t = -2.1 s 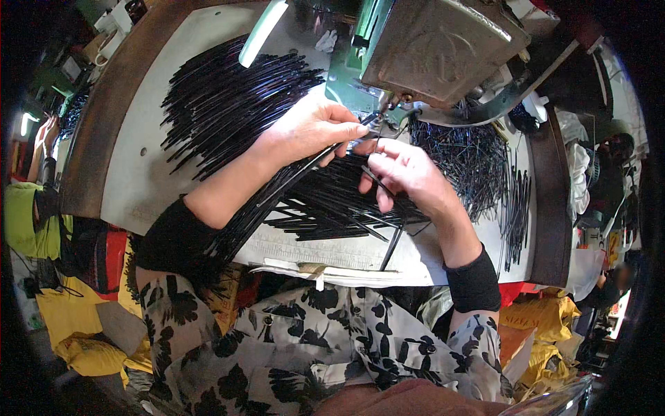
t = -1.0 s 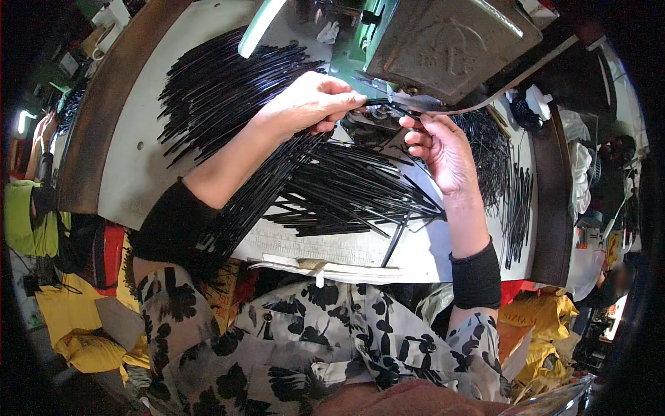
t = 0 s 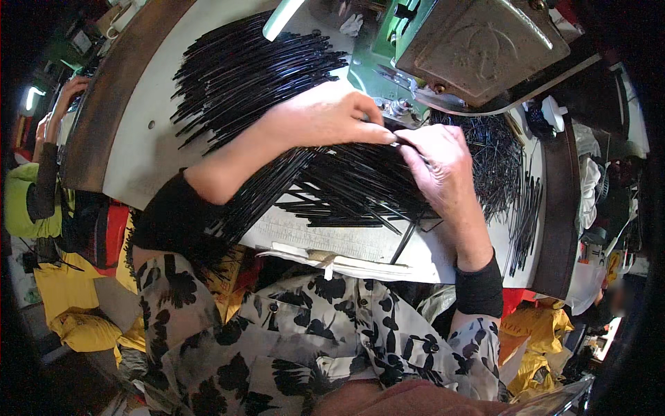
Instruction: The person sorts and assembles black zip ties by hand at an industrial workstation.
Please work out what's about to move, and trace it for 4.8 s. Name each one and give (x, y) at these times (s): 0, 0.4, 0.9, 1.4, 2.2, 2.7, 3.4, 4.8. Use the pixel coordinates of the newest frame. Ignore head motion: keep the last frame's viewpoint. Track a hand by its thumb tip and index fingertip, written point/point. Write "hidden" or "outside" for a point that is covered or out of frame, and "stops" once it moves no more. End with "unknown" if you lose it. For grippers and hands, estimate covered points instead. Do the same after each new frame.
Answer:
black folding rib assembly: (397, 138) (413, 154) (401, 177) (408, 175) (406, 172) (416, 185) (393, 200) (452, 212)
thin black metal rod: hidden hidden (341, 134) (347, 130) (348, 136) (337, 144) (358, 170) (362, 176)
brown-handled pliers: hidden hidden hidden hidden hidden (513, 119) (513, 119) (499, 114)
left hand: (389, 140)/(373, 125) (356, 112)/(348, 103) (390, 107)/(390, 103) (399, 102)/(400, 98) (400, 100)/(390, 107) (393, 114)/(386, 123) (420, 144)/(409, 162) (427, 155)/(422, 150)
right hand: (405, 152)/(405, 138) (412, 160)/(405, 142) (398, 168)/(389, 145) (406, 161)/(396, 141) (408, 149)/(397, 139) (406, 159)/(403, 151) (386, 204)/(386, 175) (514, 132)/(515, 117)

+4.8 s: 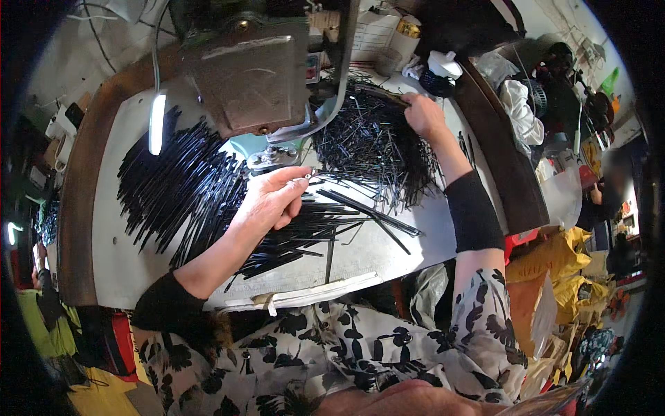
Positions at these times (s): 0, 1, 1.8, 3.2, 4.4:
thin black metal rod: (265, 224) (261, 231) (256, 230) (242, 214) (225, 219)
brown-handled pliers: (390, 97) (387, 137) (349, 168) (329, 172) (408, 86)
left hand: (307, 180)/(310, 176) (295, 184)/(301, 177) (291, 176)/(297, 175) (274, 180)/(281, 172) (254, 172)/(260, 159)
right hand: (411, 104)/(407, 90) (420, 150)/(416, 137) (374, 171)/(374, 162) (357, 196)/(359, 188) (429, 86)/(420, 78)

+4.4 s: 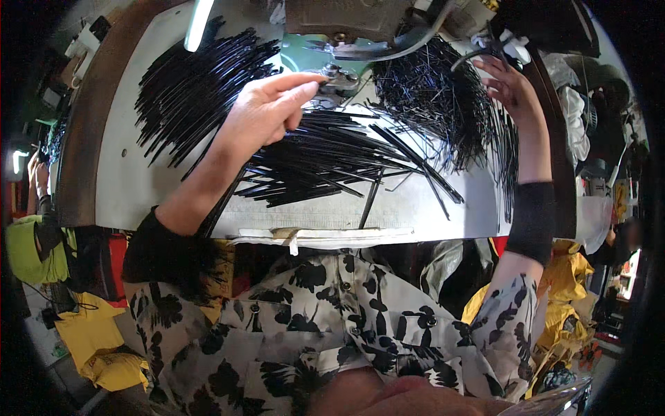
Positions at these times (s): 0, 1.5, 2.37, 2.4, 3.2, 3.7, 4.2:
black folding rib assembly: (421, 163) (394, 153) (356, 140) (357, 140) stops
thin black metal rod: (265, 135) (278, 131) (283, 132) (283, 132) (285, 129) (287, 132) (294, 140)
left hand: (313, 89)/(319, 80) (318, 86)/(324, 79) (326, 77)/(333, 71) (326, 75)/(332, 69) (328, 70)/(333, 67) (327, 70)/(329, 77) (333, 75)/(335, 87)
right hand: (500, 64)/(490, 54) (373, 132)/(368, 124) (344, 103)/(332, 107) (345, 101)/(332, 106) (346, 98)/(337, 101) (346, 97)/(335, 102) (353, 91)/(350, 95)

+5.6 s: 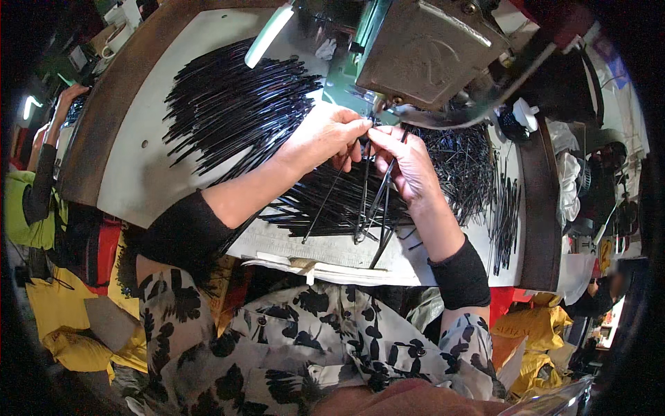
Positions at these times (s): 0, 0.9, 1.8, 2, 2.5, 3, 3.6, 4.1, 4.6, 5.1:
black folding rib assembly: (372, 187) (435, 215) hidden hidden hidden hidden hidden hidden hidden hidden
short black metal rib: hidden hidden (372, 158) (375, 156) (349, 138) (351, 136) (353, 133) (351, 126) (387, 153) (396, 173)
small black wire link: hidden hidden (418, 171) (409, 171) (390, 156) (388, 151) (390, 151) (388, 147) (403, 141) hidden
left hand: (373, 122)/(364, 144) (349, 163)/(345, 158) (369, 159)/(366, 156) (372, 159)/(367, 153) (352, 144)/(351, 147) (349, 143)/(351, 150) (353, 138)/(353, 145) (353, 127)/(349, 140) (380, 162)/(377, 173) (281, 139)/(276, 136)
right hand: (376, 131)/(367, 135) (447, 207)/(450, 199) (419, 163)/(414, 160) (398, 151)/(394, 150) (386, 152)/(387, 150) (381, 141)/(374, 147) (383, 140)/(374, 143) (382, 135)/(373, 139) (425, 130)/(415, 125) (416, 130)/(404, 129)

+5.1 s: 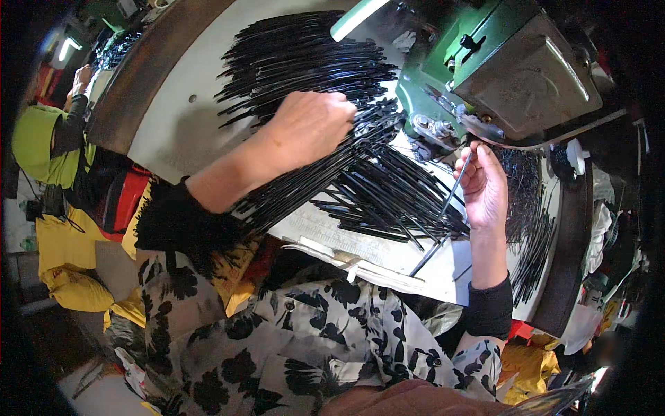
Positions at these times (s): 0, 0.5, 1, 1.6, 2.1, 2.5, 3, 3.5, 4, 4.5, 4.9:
short black metal rib: (455, 187) (456, 192) (467, 199) (438, 186) (442, 185) (441, 185) (441, 166) (451, 174) (465, 181) (463, 184) hidden
black folding rib assembly: hidden hidden (318, 137) (370, 149) (375, 151) (376, 151) (398, 167) (398, 163) (405, 119) (408, 118) (414, 115)
left hand: (350, 124)/(343, 120) (345, 108)/(340, 103) (364, 111)/(363, 99) (415, 136)/(409, 128) (419, 136)/(414, 128) (422, 138)/(416, 133) (434, 155)/(424, 156) (426, 166)/(411, 167) (433, 116)/(421, 129) (432, 112)/(421, 126) (446, 114)/(430, 125)
right hand: (484, 150)/(473, 146) (482, 150)/(469, 148) (474, 155)/(461, 150) (439, 166)/(431, 152) (447, 165)/(438, 152) (444, 165)/(435, 151) (427, 182)/(418, 179) (454, 158)/(441, 151) (490, 144)/(477, 141) (486, 143)/(476, 140) (494, 145)/(483, 137)

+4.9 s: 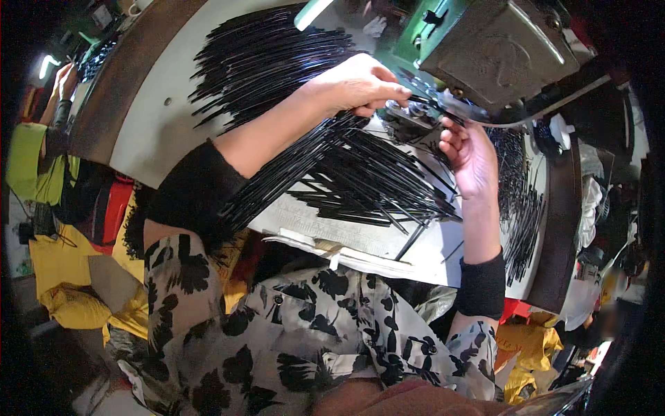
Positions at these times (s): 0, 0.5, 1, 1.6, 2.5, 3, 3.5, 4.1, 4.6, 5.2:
black folding rib assembly: (384, 99) (426, 143) (419, 156) (412, 178) (412, 174) (412, 176) (423, 173) (415, 172) (414, 175) (479, 216)
thin black metal rod: hidden hidden hidden (343, 132) (350, 139) (353, 139) (358, 145) (370, 165) (369, 174) hidden
left hand: (415, 93)/(401, 106) (367, 126)/(352, 113) (340, 115)/(328, 102) (398, 101)/(397, 106) (411, 106)/(414, 103) (421, 103)/(415, 105) (416, 103)/(409, 113) (421, 108)/(410, 123) (421, 110)/(407, 126) (390, 140)/(383, 131)
right hand: (470, 122)/(458, 115) (430, 150)/(430, 137) (417, 159)/(413, 144) (406, 170)/(406, 153) (411, 161)/(409, 145) (413, 157)/(409, 143) (421, 148)/(417, 142) (418, 138)/(415, 130) (419, 134)/(412, 130) (495, 188)/(490, 175)

